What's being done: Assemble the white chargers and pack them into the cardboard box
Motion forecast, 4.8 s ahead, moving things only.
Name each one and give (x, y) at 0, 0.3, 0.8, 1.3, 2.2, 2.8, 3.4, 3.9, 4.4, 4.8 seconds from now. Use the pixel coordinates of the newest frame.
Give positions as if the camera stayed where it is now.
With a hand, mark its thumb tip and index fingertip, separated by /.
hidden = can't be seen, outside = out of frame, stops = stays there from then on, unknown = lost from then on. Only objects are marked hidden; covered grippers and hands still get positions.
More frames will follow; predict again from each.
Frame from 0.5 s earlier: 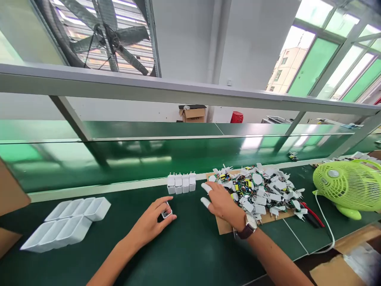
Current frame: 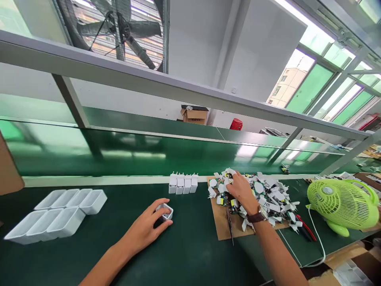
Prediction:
white charger shell: (166, 212) (164, 212) (165, 211) (166, 213) (170, 212) (171, 212) (170, 213) (171, 213) (180, 215) (180, 215)
circuit board with white plug cap: (227, 182) (203, 211) (184, 219) (184, 218) (183, 208) (183, 208) (182, 208) (182, 208) (175, 210) (174, 210)
left hand: (168, 220)/(169, 216) (168, 219)/(169, 216) (167, 216)/(169, 202) (170, 229)/(169, 196) (171, 216)/(176, 199) (172, 217)/(178, 200) (174, 217)/(177, 201) (174, 217)/(178, 201) (176, 222)/(180, 205) (173, 218)/(173, 194)
right hand: (232, 185)/(228, 178) (208, 214)/(202, 197) (197, 222)/(183, 207) (194, 223)/(182, 210) (188, 218)/(186, 198) (189, 218)/(185, 200) (189, 217)/(186, 199) (188, 218)/(185, 199) (187, 217)/(182, 206) (184, 220)/(179, 210)

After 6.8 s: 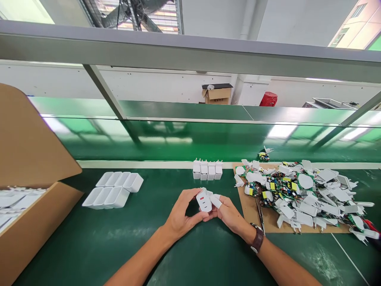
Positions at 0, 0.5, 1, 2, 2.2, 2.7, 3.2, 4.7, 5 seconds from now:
white charger shell: (204, 201) (204, 201) (204, 201) (198, 201) (183, 178) (189, 168) stops
circuit board with white plug cap: hidden hidden (204, 194) (198, 196) (182, 174) (190, 163) stops
white charger shell: (135, 182) (135, 182) (135, 182) (135, 182) (135, 182) (135, 182) (136, 181) (190, 198) (189, 200)
circuit board with white plug cap: (264, 155) (264, 155) (264, 155) (264, 155) (264, 155) (264, 155) (264, 155) hidden (201, 202)
left hand: (204, 213)/(200, 191) (205, 215)/(202, 190) (200, 206)/(201, 193) (198, 209)/(196, 202) (186, 185)/(181, 179) (194, 175)/(189, 170) (140, 180)/(132, 186) (191, 210)/(187, 206) (190, 211)/(190, 191)
right hand: (209, 196)/(202, 204) (208, 197)/(203, 202) (203, 214)/(207, 186) (202, 220)/(204, 189) (204, 218)/(203, 191) (207, 215)/(205, 191) (208, 213)/(203, 193) unknown

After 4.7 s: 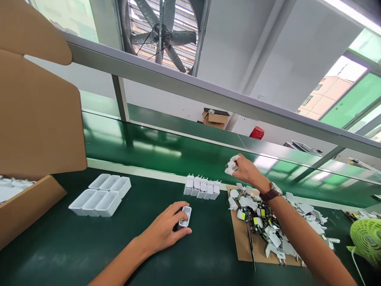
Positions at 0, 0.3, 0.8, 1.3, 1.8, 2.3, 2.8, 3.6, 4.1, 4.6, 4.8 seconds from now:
white charger shell: (185, 216) (184, 218) (184, 217) (184, 218) (186, 217) (191, 220) (191, 221) (191, 222) (193, 225) (196, 221) (196, 220)
circuit board with white plug cap: hidden (212, 217) (216, 222) (205, 230) (216, 217) (220, 218) (218, 218) (216, 217) (213, 221) (196, 225) (192, 214)
left hand: (187, 229)/(184, 223) (187, 230)/(189, 208) (188, 231)/(190, 205) (187, 231)/(190, 205) (186, 225)/(190, 201) (190, 227)/(198, 204) (190, 228)/(199, 205) (190, 229)/(199, 205) (194, 235)/(202, 210) (192, 224)/(194, 204) (192, 220)/(191, 197)

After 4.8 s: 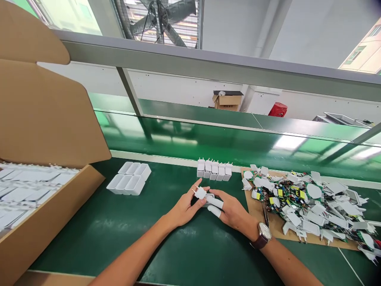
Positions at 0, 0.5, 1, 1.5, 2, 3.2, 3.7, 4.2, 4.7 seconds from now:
white charger shell: (208, 199) (210, 199) (213, 199) (214, 199) (213, 199) (216, 194) (215, 193) (215, 199) (215, 198)
circuit board with white plug cap: (201, 193) (205, 191) (208, 200) (208, 198) (211, 196) (219, 191) (217, 193) hidden hidden
left hand: (204, 198)/(203, 179) (206, 205)/(199, 177) (207, 202)/(210, 189) (205, 197)/(207, 196) (208, 205)/(207, 190) (213, 216)/(208, 186) (213, 218)/(201, 178) (210, 208)/(206, 185) (210, 207)/(207, 187)
right hand: (211, 209)/(205, 195) (216, 209)/(209, 198) (217, 208)/(209, 199) (214, 208)/(212, 196) (215, 204)/(210, 196) (221, 203)/(216, 194) (221, 204)/(215, 195) (220, 194)/(211, 196) (219, 195)/(209, 200)

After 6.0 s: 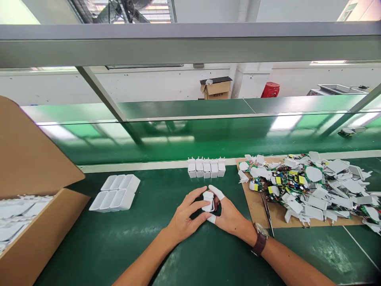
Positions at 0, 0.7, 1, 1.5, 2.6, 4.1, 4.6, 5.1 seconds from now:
white charger shell: (208, 203) (209, 203) (180, 179) (184, 169) stops
circuit board with white plug cap: (208, 197) (208, 197) (179, 174) (184, 164) stops
white charger shell: (124, 199) (124, 199) (124, 199) (124, 199) (199, 196) (196, 197) (193, 197) (198, 198)
circuit board with white plug cap: hidden hidden hidden hidden hidden (216, 206) (217, 190) (216, 196)
left hand: (206, 213)/(209, 203) (210, 212)/(210, 207) (184, 186)/(181, 180) (186, 176)/(183, 168) (204, 204)/(201, 204) (199, 207)/(198, 187) (199, 206)/(194, 183) (201, 204)/(200, 187)
right hand: (207, 214)/(209, 186) (209, 216)/(208, 188) (209, 217)/(208, 190) (212, 213)/(208, 192) (231, 196)/(226, 188) (222, 212)/(213, 197) (222, 198)/(217, 180) (221, 207)/(221, 188)

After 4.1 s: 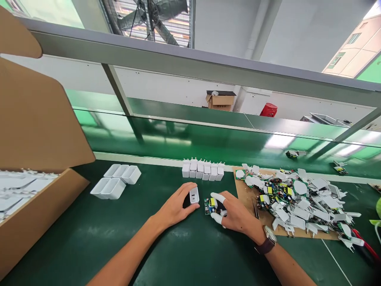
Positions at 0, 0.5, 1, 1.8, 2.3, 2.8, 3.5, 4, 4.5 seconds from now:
white charger shell: (194, 195) (192, 194) (200, 194) (201, 196) (200, 196) (201, 196) (207, 199) stops
circuit board with white plug cap: (212, 206) (214, 192) (215, 194) (209, 197) (208, 196) (208, 196) (196, 202) (204, 193) (195, 202)
left hand: (196, 204)/(198, 186) (196, 204)/(194, 182) (199, 202)/(200, 186) (200, 201)/(205, 188) (201, 203)/(204, 187) (202, 203)/(205, 187) (198, 202)/(202, 185) (200, 202)/(199, 180) (200, 204)/(200, 183)
right hand: (216, 212)/(210, 197) (217, 200)/(215, 182) (217, 205)/(221, 187) (213, 208)/(213, 191) (212, 206)/(213, 189) (212, 206)/(211, 190) (209, 208)/(203, 196) stops

